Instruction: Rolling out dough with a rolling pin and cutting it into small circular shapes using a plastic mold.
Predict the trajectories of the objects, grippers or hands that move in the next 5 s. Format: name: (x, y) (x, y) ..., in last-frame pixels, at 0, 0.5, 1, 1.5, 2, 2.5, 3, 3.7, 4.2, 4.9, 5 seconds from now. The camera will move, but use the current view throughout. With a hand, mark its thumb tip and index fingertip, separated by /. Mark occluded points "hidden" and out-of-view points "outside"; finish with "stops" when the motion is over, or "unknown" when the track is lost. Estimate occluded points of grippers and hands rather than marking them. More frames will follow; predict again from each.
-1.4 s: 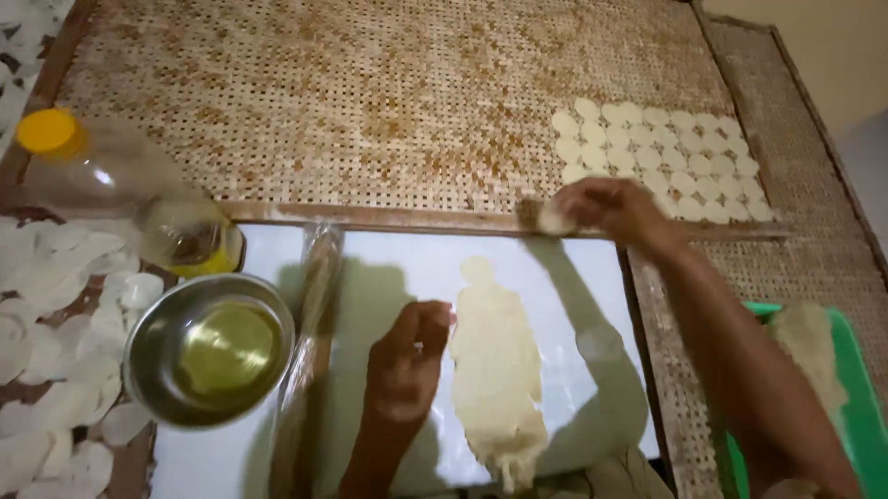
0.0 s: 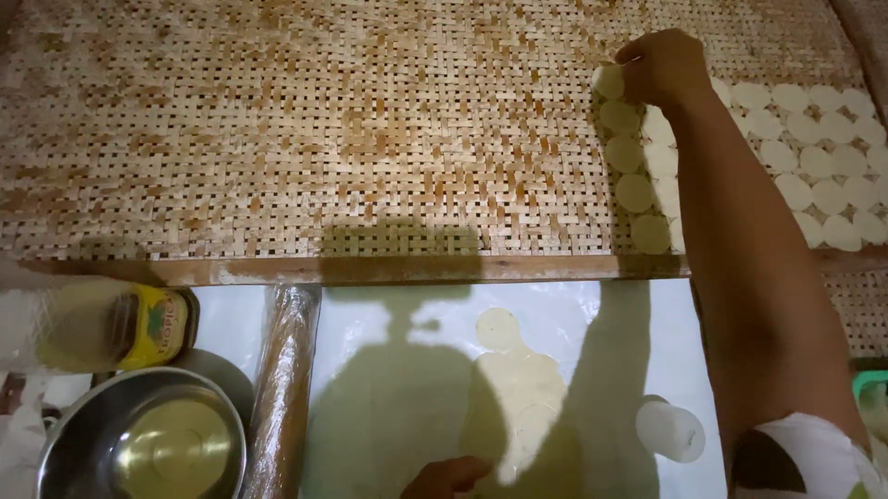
small round dough disc: (609, 82) (609, 83) (627, 83) (588, 75) (606, 85) (609, 84) (610, 88) stops
small round dough disc: (497, 328) (497, 328) (497, 328) (497, 328) (497, 328) (497, 328) (497, 328) (497, 328) (490, 328) (542, 336) (532, 368)
left hand: (479, 491)/(487, 469) (480, 482)/(490, 474) (480, 498)/(490, 473) (483, 493)/(491, 470) (481, 493)/(491, 477) outside/(497, 487) unknown
right hand: (633, 95)/(626, 57) (631, 79)/(622, 65) (644, 73)/(645, 65) (609, 68)/(608, 42) (630, 80)/(623, 62) (637, 79)/(637, 73) (654, 103)/(664, 112) (491, 335)/(469, 324) (478, 343)/(471, 329) (558, 381)/(545, 371) (553, 411)/(538, 402)

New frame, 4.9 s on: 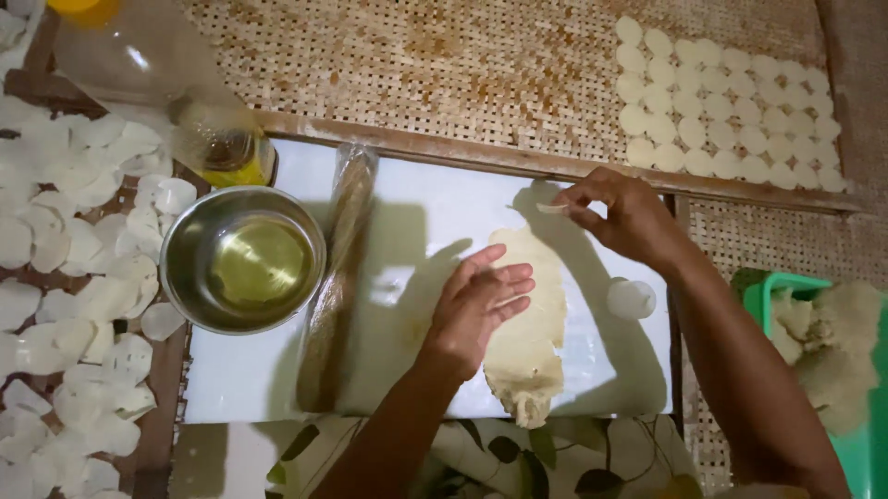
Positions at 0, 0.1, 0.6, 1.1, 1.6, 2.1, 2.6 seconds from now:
small round dough disc: (552, 208) (543, 228) (492, 246) (524, 286) (530, 317) (619, 180) (590, 141)
left hand: (501, 277)/(502, 250) (502, 273)/(502, 255) (479, 255)/(464, 224) (511, 297)/(497, 222) (522, 318)/(526, 258) (509, 279)/(495, 225) (506, 287)/(502, 236)
right hand: (569, 217)/(561, 208) (564, 233)/(555, 225) (530, 292)/(512, 277) (559, 265)/(531, 255) (552, 315)/(541, 302) (645, 181)/(632, 166) (618, 133)/(608, 125)

